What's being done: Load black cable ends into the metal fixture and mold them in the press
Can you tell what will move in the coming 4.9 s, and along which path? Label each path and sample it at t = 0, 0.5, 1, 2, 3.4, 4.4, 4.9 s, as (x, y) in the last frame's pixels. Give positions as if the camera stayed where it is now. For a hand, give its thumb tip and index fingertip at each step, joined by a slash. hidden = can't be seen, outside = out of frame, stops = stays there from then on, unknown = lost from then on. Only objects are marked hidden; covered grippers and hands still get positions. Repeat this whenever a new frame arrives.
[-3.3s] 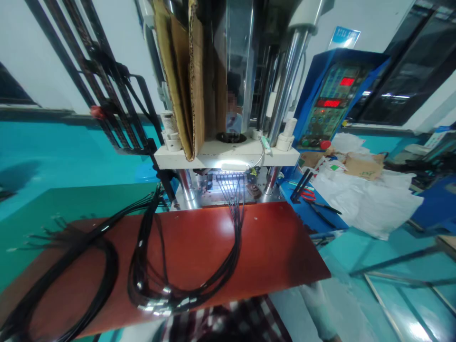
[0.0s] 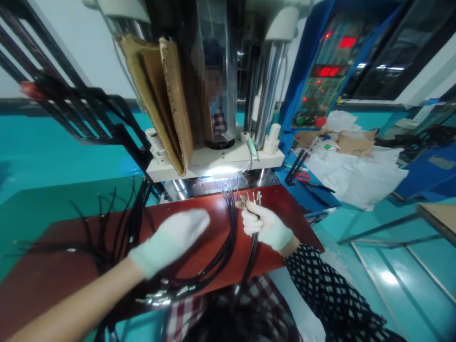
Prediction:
black cable bundle with metal connectors: (249, 266) (250, 270) (238, 274) (242, 283) (239, 280) (240, 278) (241, 283)
slotted metal fixture bar: hidden (197, 210) (208, 215) (217, 214) (216, 214) (219, 218) (221, 217)
left hand: (204, 228)/(204, 230) (189, 216)/(185, 216) (211, 206)/(213, 229) (220, 213)/(218, 227) (219, 216)/(216, 230) (219, 219)/(222, 231) (222, 223)/(217, 234)
right hand: (245, 205)/(238, 209) (236, 220)/(229, 230) (207, 239)/(211, 248) (213, 241)/(214, 245) (217, 234)/(218, 236) (218, 235)/(221, 242) (217, 236)/(218, 242)

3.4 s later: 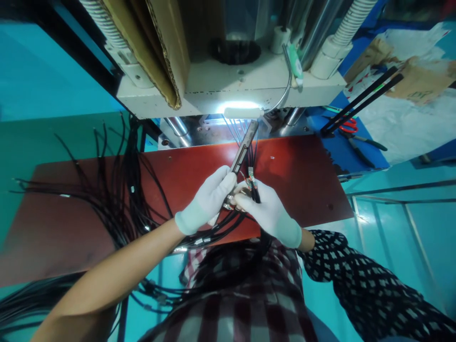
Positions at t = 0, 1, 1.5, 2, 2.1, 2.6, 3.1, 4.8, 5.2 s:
black cable bundle with metal connectors: (264, 247) (265, 245) (265, 248) (267, 242) stops
slotted metal fixture bar: (234, 169) (239, 175) (240, 173) (236, 175) (236, 174) (239, 177) (238, 172) (233, 174) (235, 179)
left hand: (239, 173)/(234, 189) (240, 177)/(242, 190) (241, 181)/(235, 191) (236, 176)/(236, 190) (236, 177)/(237, 192) (237, 178)/(241, 189) (237, 177)/(233, 190) (233, 176)/(238, 187) (237, 182)/(236, 192)
right hand: (236, 193)/(237, 195) (236, 195)/(240, 202) (235, 195)/(237, 201) (245, 188)/(243, 193) (249, 186)/(244, 200) (240, 190)/(246, 198) (250, 179)/(250, 177) (262, 174)/(261, 186) (250, 176)/(254, 183)

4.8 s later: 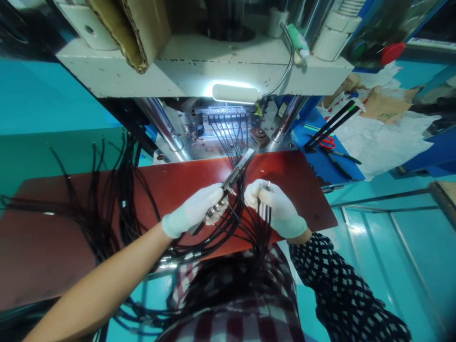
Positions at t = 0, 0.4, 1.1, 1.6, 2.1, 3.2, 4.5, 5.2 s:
left hand: (224, 189)/(229, 200) (227, 195)/(227, 205) (225, 194)/(227, 201) (225, 195)/(224, 206) (224, 198)/(221, 206) (217, 193)/(216, 205) (227, 199)/(219, 208) (226, 199)/(219, 209)
right hand: (250, 188)/(250, 198) (240, 189)/(243, 196) (275, 185)/(262, 190) (247, 191)/(246, 199) (241, 190)/(247, 200) (274, 174)/(271, 166) (249, 187)/(248, 193) (250, 190)/(250, 188)

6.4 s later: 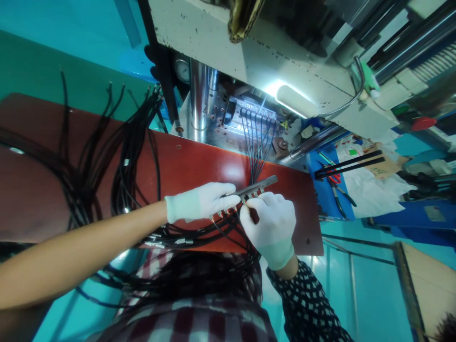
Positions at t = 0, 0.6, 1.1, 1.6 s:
black cable bundle with metal connectors: (249, 266) (243, 270) (239, 271) (234, 275)
right hand: (249, 203)/(251, 208) (239, 206)/(240, 212) (233, 209)/(233, 217) (225, 212)/(226, 220)

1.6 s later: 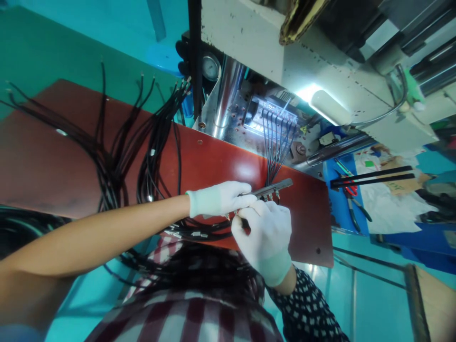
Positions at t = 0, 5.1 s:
black cable bundle with metal connectors: (248, 276) (279, 245)
black cable bundle with white labels: (192, 231) outside
slotted metal fixture bar: (252, 196) (265, 198)
slotted metal fixture bar: (276, 108) (263, 154)
left hand: (260, 199)/(241, 203) outside
right hand: (241, 212)/(242, 219) (260, 159)/(262, 158)

